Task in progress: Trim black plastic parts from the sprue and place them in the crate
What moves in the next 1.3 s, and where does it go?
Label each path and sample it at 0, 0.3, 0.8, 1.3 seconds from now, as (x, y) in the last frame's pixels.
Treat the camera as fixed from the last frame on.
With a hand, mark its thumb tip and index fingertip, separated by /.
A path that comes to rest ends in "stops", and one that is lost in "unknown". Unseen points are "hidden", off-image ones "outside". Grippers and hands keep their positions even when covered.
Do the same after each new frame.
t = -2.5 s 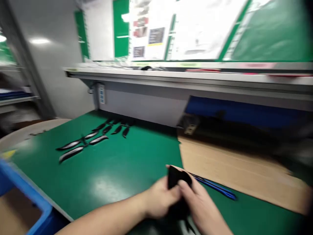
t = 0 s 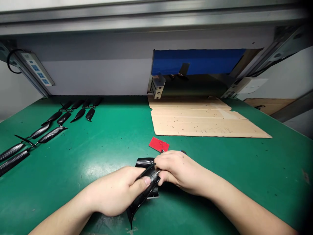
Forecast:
blue craft knife: (181, 153) (172, 152) (193, 146) (192, 148)
pair of long curved black plastic parts: (144, 191) (136, 166) (138, 169) (142, 170)
short curved black plastic part: (153, 191) (158, 166) (156, 174) hidden
left hand: (153, 176)/(155, 190) (142, 152)/(149, 151) (143, 153)/(151, 153) (148, 157)/(158, 154)
right hand: (156, 177)/(166, 175) (167, 167)/(163, 156) (152, 165)/(159, 154) (153, 158)/(161, 160)

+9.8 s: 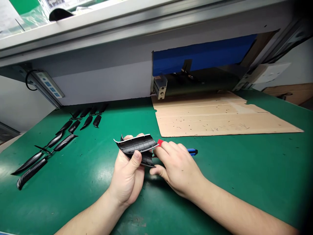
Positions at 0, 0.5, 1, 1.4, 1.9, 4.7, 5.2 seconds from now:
blue craft knife: (190, 152) (191, 153) (184, 159) (178, 163) (170, 169) hidden hidden
pair of long curved black plastic parts: (137, 146) (141, 150) (142, 149) (142, 150) (146, 155) outside hidden
left hand: (139, 147)/(133, 137) (143, 155)/(135, 141) (142, 154)/(135, 139) (141, 154)/(134, 141) (147, 157)/(138, 145) outside outside
right hand: (154, 166)/(157, 158) (153, 164)/(155, 160) (156, 172)/(163, 164) (159, 172)/(155, 165) (162, 181)/(171, 176) unknown

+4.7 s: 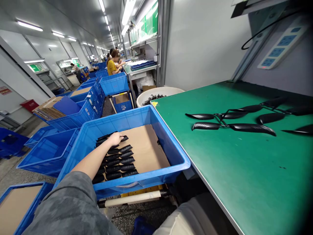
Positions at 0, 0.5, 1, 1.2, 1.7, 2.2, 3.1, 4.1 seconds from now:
left hand: (125, 140)/(125, 138) (128, 143)/(127, 140) (163, 127)/(165, 121) (269, 168)/(266, 154) unknown

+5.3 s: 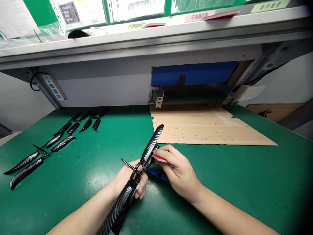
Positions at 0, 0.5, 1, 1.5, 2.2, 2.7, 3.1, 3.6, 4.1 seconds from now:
red sanding pad: (160, 158) (165, 160) (163, 161) (169, 156) (170, 156) (176, 164) (167, 155) stops
black plastic sprue: (134, 170) (134, 173) (134, 172) (130, 168) (131, 169) (134, 175) (150, 209) (158, 199) (149, 214)
pair of long curved black plastic parts: (120, 209) (120, 210) (119, 209) (117, 205) (118, 206) (123, 211) (183, 212) (200, 218) outside
short curved black plastic part: (153, 155) (152, 152) (152, 150) (152, 147) (152, 150) (158, 151) (162, 172) (165, 175) hidden
short curved black plastic part: (152, 145) (153, 149) (153, 148) (146, 143) (146, 144) (151, 149) hidden hidden hidden
left hand: (145, 162)/(156, 169) (145, 163)/(156, 163) (145, 163)/(148, 177) (141, 159)/(153, 155) (141, 161)/(154, 158) (146, 165)/(157, 162) (155, 182)/(152, 156) (157, 175)/(150, 180) (150, 189)/(142, 195)
right hand: (161, 158)/(152, 156) (161, 162)/(155, 164) (162, 161)/(154, 156) (168, 159)/(160, 158) (169, 160)/(160, 155) (173, 165)/(167, 169) (170, 165)/(165, 156) (160, 175)/(159, 174) unknown

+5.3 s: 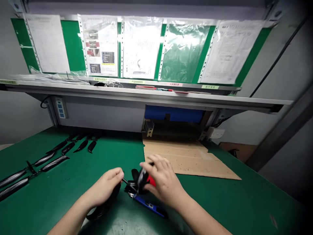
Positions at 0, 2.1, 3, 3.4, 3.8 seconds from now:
blue craft knife: (149, 205) hidden (153, 176) (161, 179) (165, 180)
pair of long curved black plastic parts: (105, 202) (133, 189) (125, 190) (129, 206) (130, 209)
left hand: (125, 170)/(119, 181) (132, 177)/(138, 186) (127, 176)/(135, 175) (135, 194)/(141, 205) (136, 197)/(141, 208)
right hand: (148, 183)/(142, 167) (132, 177)/(127, 173) (152, 177)/(148, 175) (144, 196)/(142, 189) (141, 197)/(147, 195)

